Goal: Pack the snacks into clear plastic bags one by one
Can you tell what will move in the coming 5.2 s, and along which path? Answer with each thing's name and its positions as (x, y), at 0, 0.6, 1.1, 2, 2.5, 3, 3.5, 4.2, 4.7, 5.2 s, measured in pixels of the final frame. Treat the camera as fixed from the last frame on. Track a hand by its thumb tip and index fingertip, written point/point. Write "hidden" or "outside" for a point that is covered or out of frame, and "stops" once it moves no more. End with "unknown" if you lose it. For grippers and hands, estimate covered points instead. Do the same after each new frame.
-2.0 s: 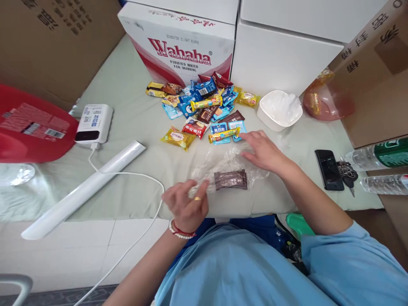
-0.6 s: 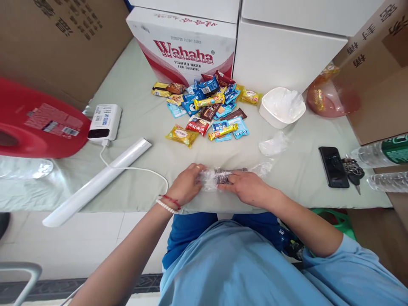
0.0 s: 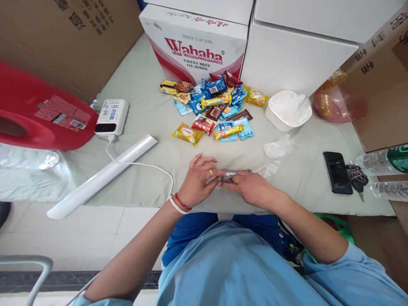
brown chocolate snack packet: (228, 176) (230, 176) (233, 176) (239, 174) (243, 176) (234, 175) (224, 174) (262, 182) (306, 132) (331, 103)
clear plastic bag: (231, 178) (231, 177) (236, 178) (243, 175) (248, 175) (229, 168) (224, 172) (264, 182) (307, 131) (331, 102)
left hand: (217, 178)/(224, 170) (214, 164)/(210, 157) (199, 184)/(206, 189) (227, 179)/(227, 178) (232, 186)/(238, 174) (231, 190)/(235, 184) (224, 178)/(225, 174) (258, 215)/(275, 213) (212, 186)/(217, 182) (213, 187)/(219, 183)
right hand: (235, 188)/(219, 185) (235, 189)/(221, 188) (234, 189)/(221, 189) (233, 191)/(227, 186) (261, 178)/(262, 175) (232, 169)/(231, 173) (230, 172)/(224, 169) (267, 191)/(261, 183) unknown

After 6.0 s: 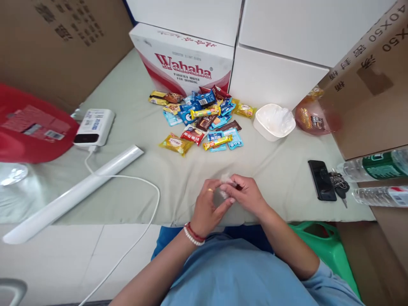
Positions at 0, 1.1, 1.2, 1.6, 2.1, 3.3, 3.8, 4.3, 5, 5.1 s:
clear plastic bag: (226, 185) (224, 200) (225, 199) (218, 194) (228, 193) (224, 190) (215, 189) stops
long yellow snack bar: (218, 142) (218, 142) (218, 142) (218, 142) (218, 142) (218, 142) (208, 116) (213, 171) (211, 187) (211, 187)
long yellow snack bar: (205, 112) (205, 112) (205, 112) (205, 112) (205, 112) (205, 112) (202, 111) (214, 167) (211, 171) (211, 171)
yellow and black snack packet: hidden hidden hidden hidden hidden hidden hidden (193, 112) (201, 146) (202, 151)
left hand: (230, 197)/(223, 185) (210, 184)/(207, 189) (209, 182)/(211, 191) (199, 185)/(200, 185) (200, 196)/(194, 181) (203, 196)/(206, 179) (203, 196)/(205, 180) (201, 195)/(200, 175) (201, 196)/(201, 178) (201, 196)/(201, 179)
right hand: (225, 183)/(232, 190) (252, 178)/(252, 180) (242, 186)/(241, 184) (236, 187)/(236, 190) (263, 186)/(264, 188) (235, 157)/(230, 153) (210, 118)/(208, 111) (219, 174)/(221, 170) (200, 118)/(198, 118) (198, 116)/(197, 117)

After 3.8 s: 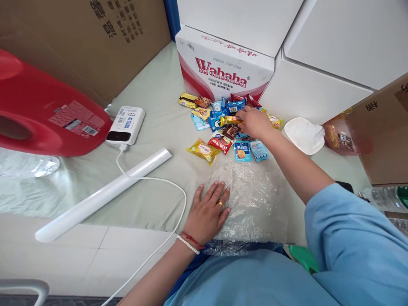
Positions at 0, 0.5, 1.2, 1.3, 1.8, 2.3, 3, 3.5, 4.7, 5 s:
clear plastic bag: (249, 204) (249, 204) (249, 204) (249, 204) (249, 204) (248, 210) (254, 208) (251, 202) (256, 194) (256, 200)
long yellow snack bar: (238, 126) (245, 185) (244, 203) (244, 203) (244, 203) (241, 204) (245, 206) (250, 205) stops
long yellow snack bar: (233, 120) (245, 181) (243, 185) (243, 185) (243, 185) (242, 197) (248, 198) (259, 192) stops
yellow and black snack packet: hidden (229, 121) (234, 157) (235, 163) (240, 193) (239, 201) (244, 204) (256, 199) stops
left hand: (229, 208)/(231, 191) (228, 207)/(228, 186) (227, 208)/(227, 189) (227, 208)/(227, 190) (227, 208)/(228, 190) (227, 208)/(228, 189) (229, 215)/(225, 188) (211, 226)/(216, 222) (239, 194)/(238, 181) (237, 192)/(237, 192)
right hand: (240, 127)/(238, 120) (249, 189)/(250, 183) (229, 126)/(225, 125) (228, 124)/(225, 124) (243, 203)/(238, 186) (245, 206)/(241, 193) (243, 212)/(239, 188) (277, 223)/(267, 219) (246, 168)/(246, 168) (251, 181)/(249, 183)

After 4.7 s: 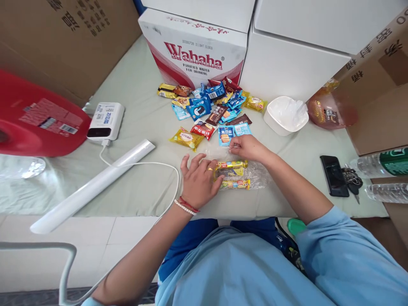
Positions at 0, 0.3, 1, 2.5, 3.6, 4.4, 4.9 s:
clear plastic bag: (237, 173) (235, 177) (222, 181) (233, 178) (223, 177) (234, 181) (252, 186)
long yellow snack bar: (234, 184) (234, 184) (223, 187) (232, 182) (224, 182) (234, 182) (249, 188)
long yellow snack bar: (231, 165) (231, 165) hidden (230, 175) (222, 171) (235, 175) (257, 182)
yellow and black snack packet: (231, 173) (231, 173) (220, 183) (230, 178) (222, 176) (234, 179) (258, 184)
left hand: (222, 175)/(221, 163) (220, 173)/(220, 174) (220, 174)/(212, 147) (230, 187)/(232, 186) (218, 178)/(219, 172) (229, 183)/(222, 174) (259, 209)/(261, 198)
right hand: (230, 151)/(231, 151) (232, 162)/(231, 164) (231, 187)/(224, 189) (241, 186)/(233, 181) (233, 175)/(230, 176) (240, 183)/(235, 181) (254, 190)/(252, 188)

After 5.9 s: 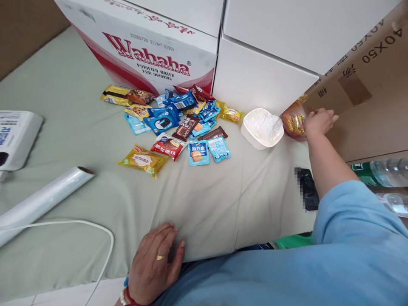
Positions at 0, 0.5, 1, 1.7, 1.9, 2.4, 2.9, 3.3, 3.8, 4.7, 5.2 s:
clear plastic bag: hidden (275, 126) (287, 125) (279, 132) (302, 124) (200, 216) (191, 225) (194, 232) (191, 234) (201, 241) (196, 234)
left hand: (180, 239)/(181, 233) (178, 242)/(184, 239) (177, 241)/(182, 239) (178, 240)/(182, 238) (174, 242)/(180, 241) (203, 224)/(207, 226) (190, 229)/(191, 231) (170, 238)/(176, 239) (136, 265)/(159, 229) (178, 267)/(196, 269) (170, 261)/(180, 263)
right hand: (312, 116)/(311, 116) (280, 127)/(285, 127) (290, 135)/(296, 133) (288, 125)/(293, 131) (303, 128)/(307, 132) (206, 216)/(200, 215) (196, 246)/(199, 228) (217, 225)/(221, 220) (217, 214)/(223, 208) (211, 219)/(214, 215) (213, 225)/(217, 211)

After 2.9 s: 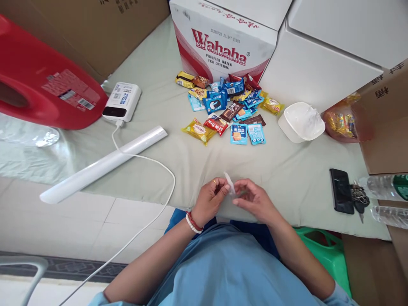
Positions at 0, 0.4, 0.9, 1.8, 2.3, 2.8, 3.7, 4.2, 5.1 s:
clear plastic bag: (229, 184) (235, 187) (234, 186) (238, 195) (232, 193) (233, 183) (233, 183) (214, 158) (242, 176)
left hand: (231, 185)/(228, 190) (221, 183)/(219, 189) (204, 188)/(210, 177) (221, 206)/(235, 211) (212, 204)/(218, 209) (181, 181)/(191, 186) (229, 176)/(224, 179) (235, 197)/(232, 209) (209, 181)/(206, 189)
right hand: (234, 197)/(235, 188) (254, 186)/(254, 186) (255, 177)/(258, 178) (249, 180)/(247, 182) (246, 189)/(249, 182) (279, 178)/(281, 181) (249, 187)/(243, 186) (273, 164)/(266, 169) (276, 186)/(282, 179)

